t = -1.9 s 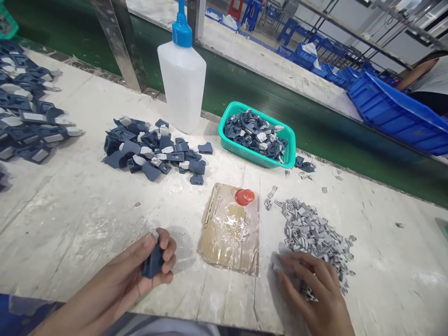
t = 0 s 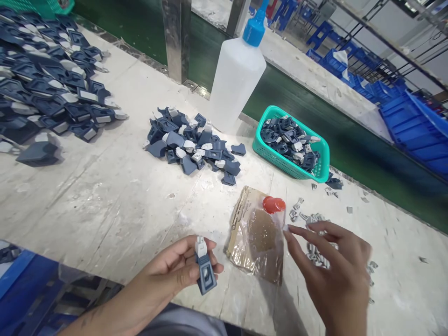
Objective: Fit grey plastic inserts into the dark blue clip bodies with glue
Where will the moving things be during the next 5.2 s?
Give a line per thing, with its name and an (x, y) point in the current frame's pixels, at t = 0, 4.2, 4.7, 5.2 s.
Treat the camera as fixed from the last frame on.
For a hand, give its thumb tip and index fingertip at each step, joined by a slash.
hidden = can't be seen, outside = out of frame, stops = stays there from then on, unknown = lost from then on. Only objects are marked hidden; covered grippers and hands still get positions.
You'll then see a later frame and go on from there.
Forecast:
dark blue clip body with grey tip: hidden (222, 255) (208, 261) (210, 261)
small grey plastic insert: hidden (300, 270) (268, 226) (275, 229)
left hand: (203, 260)/(209, 243) (220, 252)/(219, 238) (207, 262)/(211, 250) (209, 261)/(211, 244)
right hand: (289, 234)/(292, 229) (305, 278)/(310, 274) (272, 228)/(273, 228) (279, 233)/(282, 230)

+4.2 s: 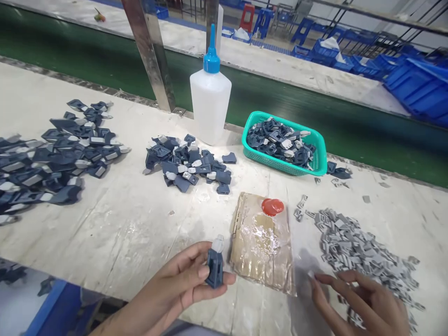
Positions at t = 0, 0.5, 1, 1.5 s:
dark blue clip body with grey tip: (216, 264) (205, 272) (206, 272) (222, 275)
small grey plastic insert: (311, 274) (267, 230) (272, 232) (270, 250)
left hand: (212, 262)/(214, 248) (203, 273)/(208, 261) (204, 272)/(208, 255) (225, 277)/(228, 266)
right hand: (317, 283)/(323, 277) (272, 232)/(273, 231) (277, 236)/(279, 233) (274, 258)/(278, 252)

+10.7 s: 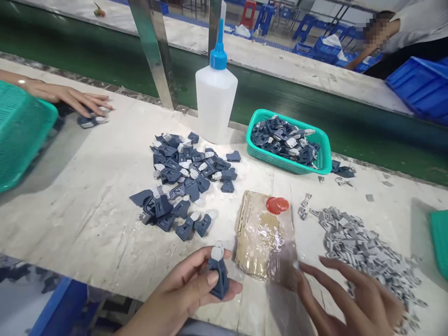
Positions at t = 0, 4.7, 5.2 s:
dark blue clip body with grey tip: (218, 273) (68, 159) (68, 159)
dark blue clip body with grey tip: hidden (123, 191) (162, 225)
left hand: (224, 267)/(229, 254) (124, 186)/(122, 178) unknown

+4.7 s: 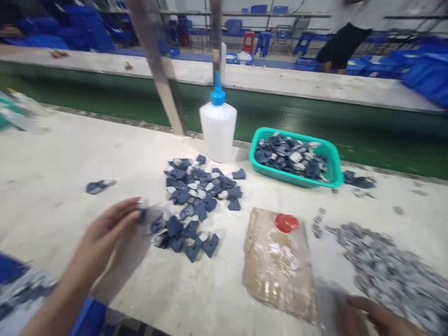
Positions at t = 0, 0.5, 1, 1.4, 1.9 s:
dark blue clip body with grey tip: (142, 213) (174, 244) (219, 288) stops
small grey plastic insert: hidden (331, 301) (330, 293) (282, 250) (279, 248)

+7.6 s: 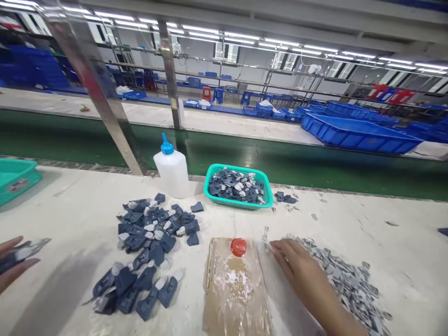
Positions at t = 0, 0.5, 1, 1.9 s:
dark blue clip body with grey tip: hidden hidden (151, 279) outside
small grey plastic insert: hidden hidden (295, 313) (251, 290)

